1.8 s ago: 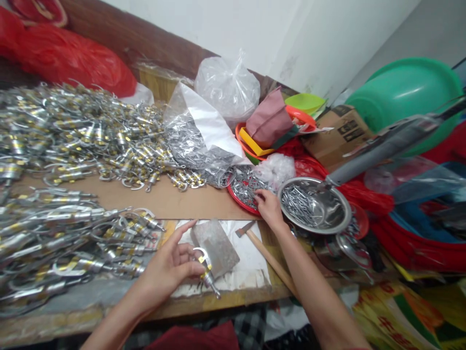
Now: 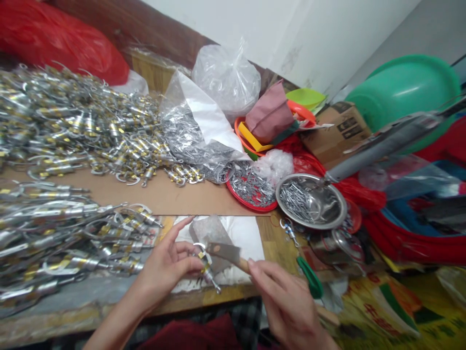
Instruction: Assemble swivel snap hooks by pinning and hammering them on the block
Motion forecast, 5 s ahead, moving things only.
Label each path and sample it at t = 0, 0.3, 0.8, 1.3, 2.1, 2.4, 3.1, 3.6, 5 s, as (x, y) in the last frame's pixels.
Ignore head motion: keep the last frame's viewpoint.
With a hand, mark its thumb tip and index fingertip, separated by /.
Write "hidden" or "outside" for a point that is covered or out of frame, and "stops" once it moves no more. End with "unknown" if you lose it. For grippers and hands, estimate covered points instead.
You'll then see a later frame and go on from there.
wooden-handled hammer: (255, 271) (264, 246) (268, 253) stops
silver and brass swivel snap hook: (206, 266) (205, 267) (212, 263) (213, 258) (215, 265) (212, 263) (207, 271) (204, 265) (204, 265)
left hand: (206, 259)/(190, 219) (205, 261)/(202, 238) (208, 260)/(211, 261) (208, 260)/(209, 242) (207, 263)/(209, 265) (206, 264)/(210, 270) (209, 269)/(201, 229) (204, 267)/(196, 223) (205, 265)/(198, 223)
right hand: (263, 286)/(241, 262) (254, 245)/(250, 230) (252, 191)/(253, 187) (221, 249)/(210, 250) (226, 278)/(214, 274) (228, 272)/(213, 271) (255, 195)/(250, 182) (257, 193)/(254, 192) (236, 215)/(237, 206)

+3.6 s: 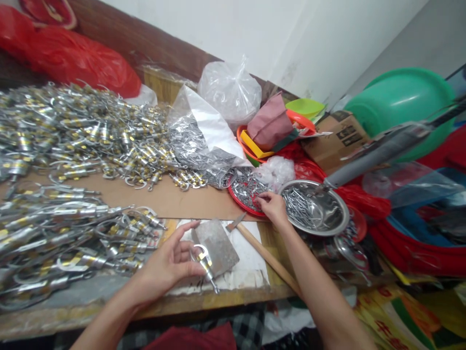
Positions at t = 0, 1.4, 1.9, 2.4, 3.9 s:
left hand: (205, 268)/(199, 226) (206, 266)/(200, 226) (205, 266)/(201, 225) (206, 268)/(200, 226) (139, 242)/(139, 220)
right hand: (258, 199)/(256, 198) (238, 219)/(238, 210) (211, 271)/(198, 259) (248, 258)/(242, 244) (240, 220)/(236, 214)

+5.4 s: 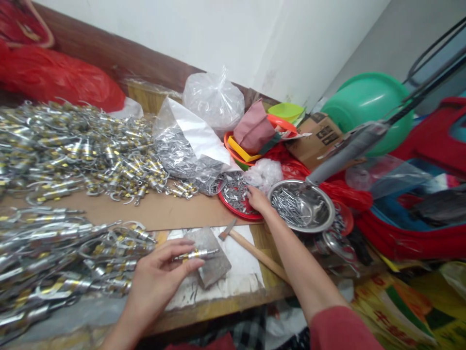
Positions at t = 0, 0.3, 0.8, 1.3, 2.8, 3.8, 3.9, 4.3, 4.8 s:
silver and brass swivel snap hook: (195, 255) (200, 259) (204, 265) (199, 264) (210, 277) (199, 289) stops
left hand: (200, 257)/(196, 250) (197, 261)/(198, 251) (200, 266)/(202, 262) (200, 268)/(196, 240) (206, 279)/(208, 290) (200, 276)/(195, 237) stops
right hand: (243, 191)/(244, 186) (235, 200)/(235, 197) (250, 201)/(247, 201) (201, 264)/(205, 251) (226, 286)/(208, 290) (241, 196)/(244, 192) (244, 195)/(246, 190) (221, 253)/(216, 258) (197, 270)/(185, 268)

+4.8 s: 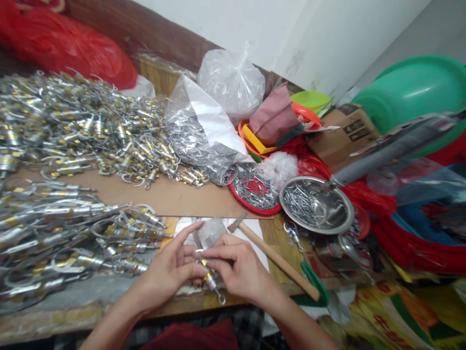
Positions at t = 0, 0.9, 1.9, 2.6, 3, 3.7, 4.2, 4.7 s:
wooden-handled hammer: (274, 257) (266, 259) (264, 257) (270, 261) stops
silver and brass swivel snap hook: (209, 276) (209, 276) (211, 277) (214, 271) (217, 262) (216, 253) (213, 252) (217, 258)
left hand: (208, 268)/(202, 224) (210, 268)/(212, 236) (207, 269)/(202, 231) (210, 264)/(207, 246) (213, 258)/(215, 258) (210, 254)/(215, 242) (209, 252)/(212, 234) (213, 259)/(219, 256)
right hand: (208, 260)/(195, 256) (263, 264)/(260, 242) (257, 252)/(254, 236) (214, 272)/(213, 241) (259, 212)/(250, 203) (239, 215)/(235, 216) (222, 246)/(215, 250) (223, 253)/(219, 252)

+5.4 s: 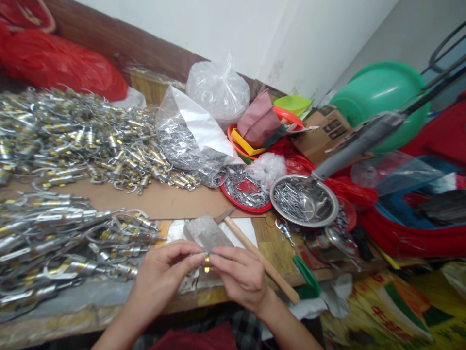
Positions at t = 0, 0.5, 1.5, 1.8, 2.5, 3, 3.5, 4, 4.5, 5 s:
silver and brass swivel snap hook: (207, 262) (203, 259) (199, 256) (200, 258) (202, 260) (201, 260) (202, 260) (204, 262) (209, 255) (200, 251)
left hand: (203, 256)/(204, 260) (205, 255)/(193, 228) (200, 254)/(193, 222) (200, 255)/(192, 223) (201, 257)/(191, 224) (201, 255)/(190, 222) (201, 255)/(190, 223) (200, 257)/(201, 255) (201, 256)/(208, 253) (200, 254)/(204, 237)
right hand: (220, 266)/(206, 262) (252, 204)/(244, 203) (209, 250)/(197, 253) (212, 252)/(197, 250) (244, 245)/(239, 227) (265, 272)/(255, 250) (256, 267)/(250, 246) (246, 196)/(246, 194) (254, 196)/(251, 197) (202, 248)/(202, 251)

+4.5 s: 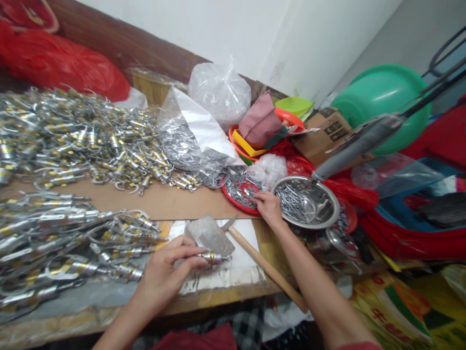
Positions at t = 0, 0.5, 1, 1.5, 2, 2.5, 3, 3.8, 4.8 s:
silver and brass swivel snap hook: (211, 257) (203, 252) (207, 254) (204, 255) (204, 265) (204, 262) (203, 261) (203, 261) hidden
left hand: (204, 257)/(210, 255) (202, 255)/(206, 238) (203, 253)/(206, 258) (204, 263)/(203, 241) (207, 261)/(199, 231) (204, 261)/(195, 227) (204, 260)/(196, 226) (204, 259)/(196, 227) (129, 230)/(125, 215)
right hand: (255, 197)/(252, 198) (205, 249)/(204, 252) (219, 269)/(203, 264) (211, 267)/(204, 258) (254, 202)/(244, 190) (247, 199)/(243, 198) (213, 259)/(199, 258) (254, 252)/(251, 248) (253, 245)/(250, 236)

